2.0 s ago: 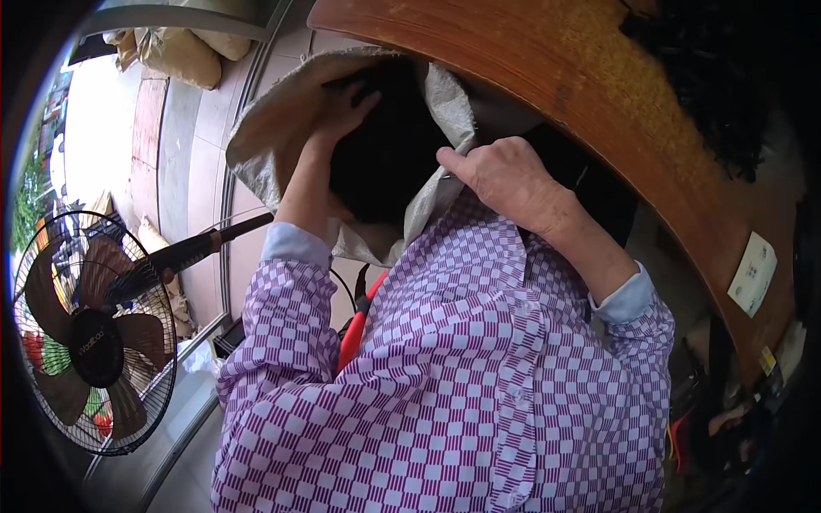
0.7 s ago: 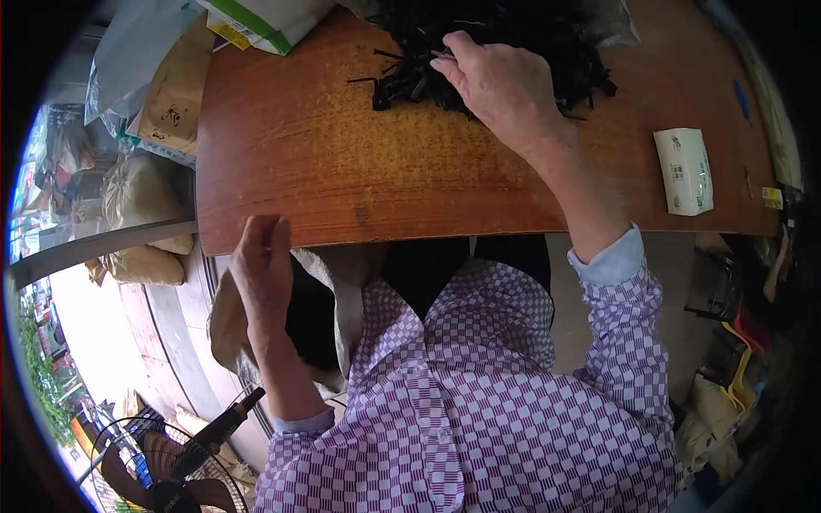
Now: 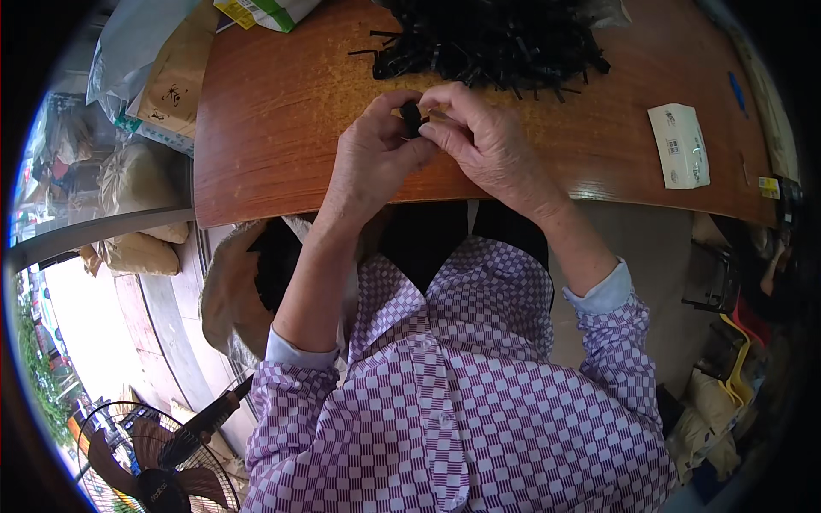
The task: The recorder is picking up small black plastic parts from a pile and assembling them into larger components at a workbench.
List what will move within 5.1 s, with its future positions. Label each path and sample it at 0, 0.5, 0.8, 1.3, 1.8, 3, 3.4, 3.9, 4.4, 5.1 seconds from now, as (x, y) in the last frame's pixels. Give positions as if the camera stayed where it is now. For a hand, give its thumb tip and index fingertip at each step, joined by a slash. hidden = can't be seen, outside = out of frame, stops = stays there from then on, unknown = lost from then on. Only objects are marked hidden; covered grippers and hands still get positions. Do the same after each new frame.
slim metal tool: (431, 114) (412, 130) (427, 124) (453, 114) (446, 118) (397, 126) (394, 83) (391, 33) (418, 63) (397, 118)
small black plastic part: (412, 118) (399, 133) (398, 133) (387, 116) (414, 148) (393, 129) (361, 133) (367, 159) (390, 126) (378, 137)
small black plastic part: hidden hidden hidden hidden hidden hidden hidden hidden (408, 101) (384, 118)
left hand: (436, 144)/(420, 101) (416, 146)/(406, 117) (406, 144)/(398, 120) (377, 116)/(384, 87) (405, 149)/(417, 108) (394, 144)/(394, 105) (367, 146)/(360, 109) (362, 119)/(369, 122) (433, 123)/(406, 75) (405, 128)/(389, 109)
right hand: (424, 129)/(430, 114) (415, 137)/(417, 145) (410, 134)/(413, 147) (431, 127)/(421, 122) (426, 145)/(409, 131) (399, 126)/(386, 132) (384, 120)/(395, 103) (382, 47)/(405, 45) (401, 73)/(407, 95) (404, 124)/(406, 128)

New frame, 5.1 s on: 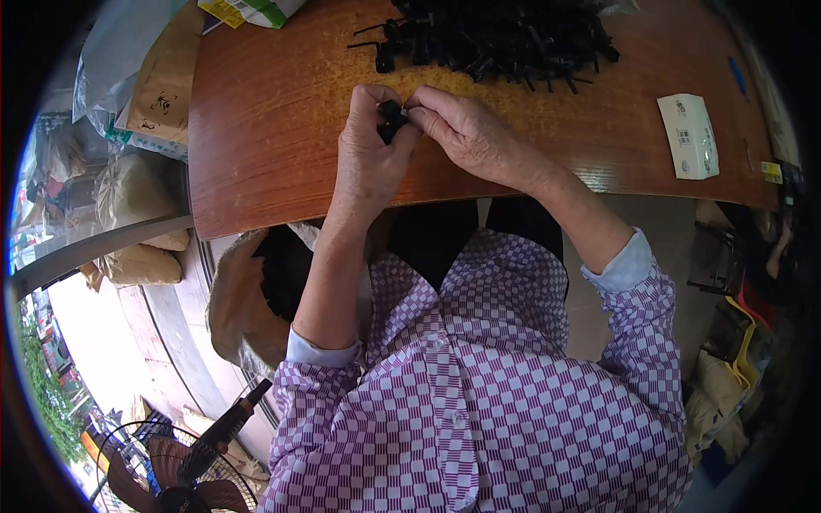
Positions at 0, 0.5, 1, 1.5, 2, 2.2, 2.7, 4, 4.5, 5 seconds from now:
slim metal tool: (405, 113) (395, 92) (460, 78) (448, 82) (428, 92) (398, 107) (371, 116) (365, 31) (370, 66) (376, 93)
small black plastic part: (386, 133) (374, 122) (378, 148) (397, 166) (383, 151) (364, 147) (352, 151) hidden hidden hidden
small black plastic part: (391, 113) (378, 99) (393, 112) (418, 122) (404, 132) (384, 116) (367, 116) hidden hidden hidden
small black plastic part: hidden hidden hidden hidden hidden hidden hidden (347, 61) (349, 96) (364, 98)
left hand: (414, 123)/(396, 104) (399, 108)/(387, 87) (378, 104)/(385, 75) (408, 115)/(419, 82) (412, 137)/(411, 99) (392, 131)/(383, 95) (368, 133)/(365, 99) (346, 99)/(309, 29) (376, 108)/(358, 72) (389, 107)/(371, 84)
right hand: (413, 119)/(415, 123) (399, 105)/(391, 104) (435, 101)/(428, 95) (433, 108)/(421, 91) (401, 122)/(399, 122) (403, 106)/(390, 119) (370, 117)/(357, 122) (343, 65)/(340, 51) (371, 74)/(371, 92) (378, 100)/(377, 107)

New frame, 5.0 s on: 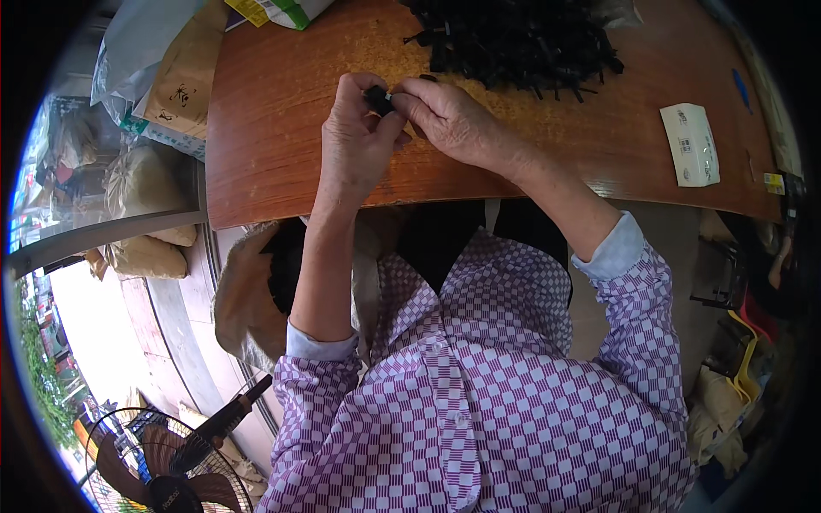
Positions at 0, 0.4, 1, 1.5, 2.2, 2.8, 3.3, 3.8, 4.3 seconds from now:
slim metal tool: (390, 96) (386, 88) (414, 83) (406, 103) (415, 85) (421, 71) (453, 83) (418, 107) (398, 118)
small black plastic part: (378, 100) (372, 94) (390, 119) (396, 104) (374, 124) (389, 174) (400, 136) (381, 138) (374, 144)
small black plastic part: (427, 80) (427, 80) (427, 80) (427, 80) (427, 80) (417, 107) (454, 119) (414, 110) (392, 116)
left hand: (401, 110)/(385, 88) (390, 104)/(377, 81) (377, 116)/(400, 85) (396, 118)/(394, 84) (373, 135)/(365, 101) (395, 113)/(401, 111) (443, 120)/(431, 103) (420, 124)/(404, 104) (400, 131)/(394, 103)
right hand: (392, 103)/(390, 110) (391, 94)/(389, 101) (398, 109)/(384, 107) (412, 99)/(397, 116) (381, 114)/(381, 113) (407, 83)/(418, 92) (433, 89)/(431, 102) (428, 108)/(411, 106) (400, 119)/(391, 113)

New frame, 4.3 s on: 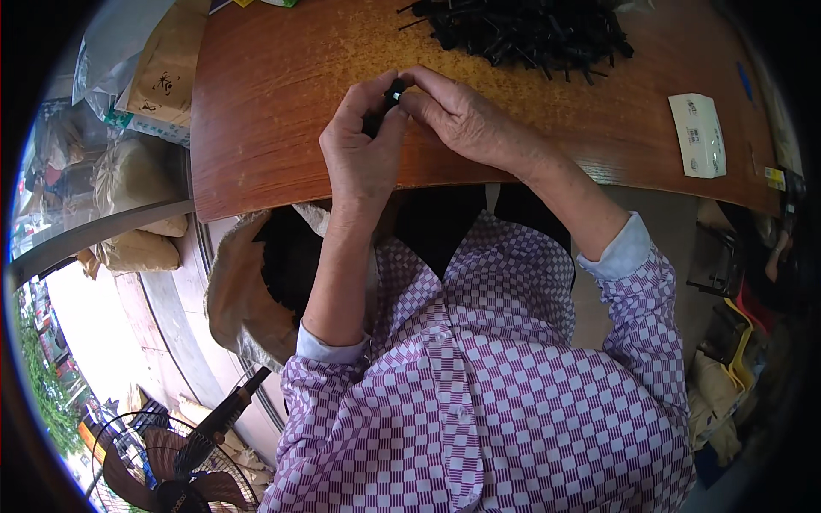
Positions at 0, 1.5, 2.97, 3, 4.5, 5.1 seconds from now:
slim metal tool: (398, 96) (397, 101) (449, 55) (444, 65) (399, 91) (474, 68)
small black plastic part: hidden hidden (466, 86) (463, 93) (388, 96) (402, 82)
left hand: (399, 110)/(394, 80) (396, 122)/(387, 86) (433, 65)/(448, 59) (436, 68)/(454, 64) (401, 106)/(388, 80) (395, 78)/(397, 48)
right hand: (400, 98)/(390, 91) (400, 108)/(401, 118) (494, 79)/(476, 59) (492, 88)/(472, 69) (405, 102)/(397, 100) (449, 79)/(429, 70)

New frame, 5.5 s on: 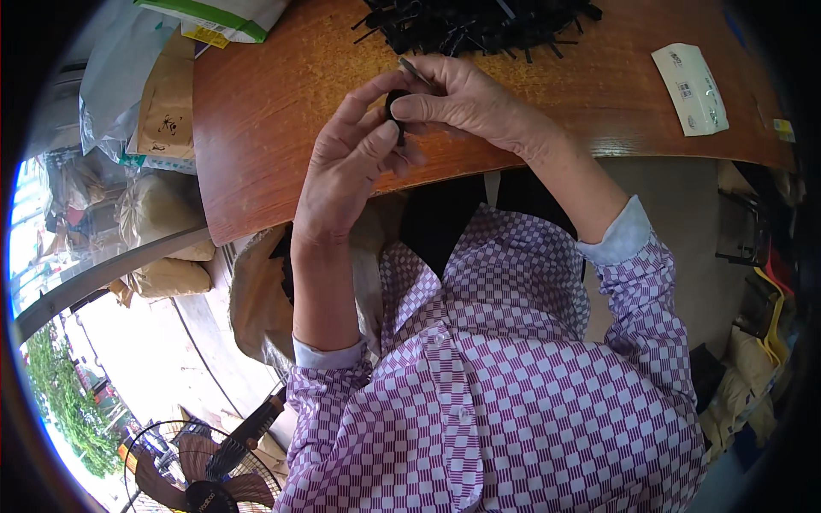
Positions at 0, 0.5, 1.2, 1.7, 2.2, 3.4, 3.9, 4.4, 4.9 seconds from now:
slim metal tool: (416, 73) (365, 109) (409, 56) (442, 21) hidden (355, 110) (417, 60) (404, 74) (347, 115)
small black plastic part: (396, 113) (360, 110) (348, 122) (369, 135) (372, 167) (343, 141) (356, 161) (373, 177) (335, 159)
small black plastic part: hidden hidden hidden (413, 35) (394, 124) (342, 118) (362, 105) (388, 117) (345, 117)
left hand: (389, 124)/(397, 79) (366, 126)/(359, 89) (349, 118)/(349, 102) (347, 76)/(382, 84) (338, 114)/(396, 96) (361, 125)/(338, 104) (347, 107)/(357, 72) (383, 121)/(386, 81) (353, 136)/(338, 104)
right hand: (390, 111)/(382, 98) (369, 106)/(356, 103) (390, 58)/(397, 30) (421, 41)/(411, 18) (417, 119)/(387, 100) (358, 120)/(352, 111) (391, 84)/(380, 77) (386, 99)/(376, 104) (352, 109)/(346, 127)

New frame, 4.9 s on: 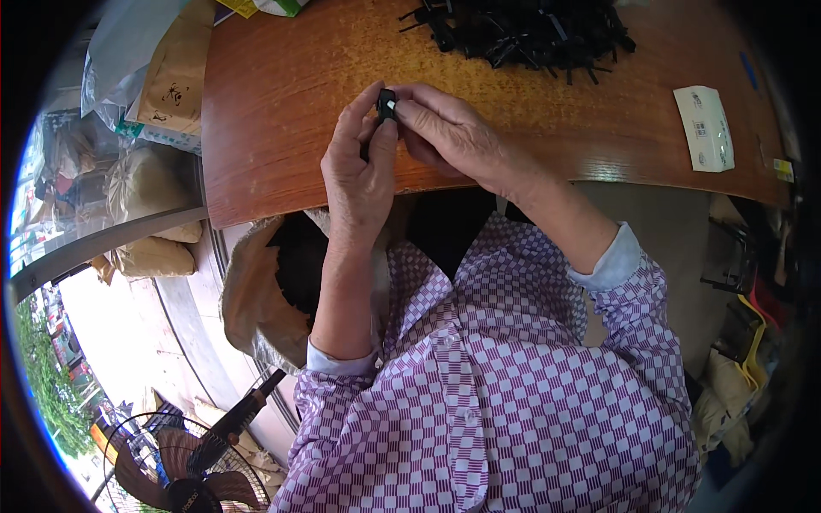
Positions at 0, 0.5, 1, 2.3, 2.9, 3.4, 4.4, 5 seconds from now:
slim metal tool: (391, 104) (361, 117) (500, 49) (420, 64) (410, 101) (410, 89) (429, 87) (429, 92)
small black plastic part: (367, 147) (346, 158) hidden hidden hidden hidden hidden hidden
small black plastic part: (386, 105) (359, 118) hidden hidden hidden hidden hidden hidden
small black plastic part: hidden hidden hidden (399, 99) (407, 96) (409, 87) (405, 113) (411, 116)
left hand: (389, 126)/(378, 91) (361, 135)/(352, 98) (267, 246)/(268, 223) (420, 114)/(400, 69) (419, 117)/(408, 81) (411, 105)/(403, 66) (415, 126)/(406, 90) (422, 127)/(415, 101)
right hand: (401, 98)/(385, 116) (365, 118)/(344, 123) (497, 70)/(498, 49) (400, 81)/(405, 92) (412, 97)/(400, 89) (418, 90)/(407, 74) (408, 107)/(403, 115) (408, 108)/(409, 120)

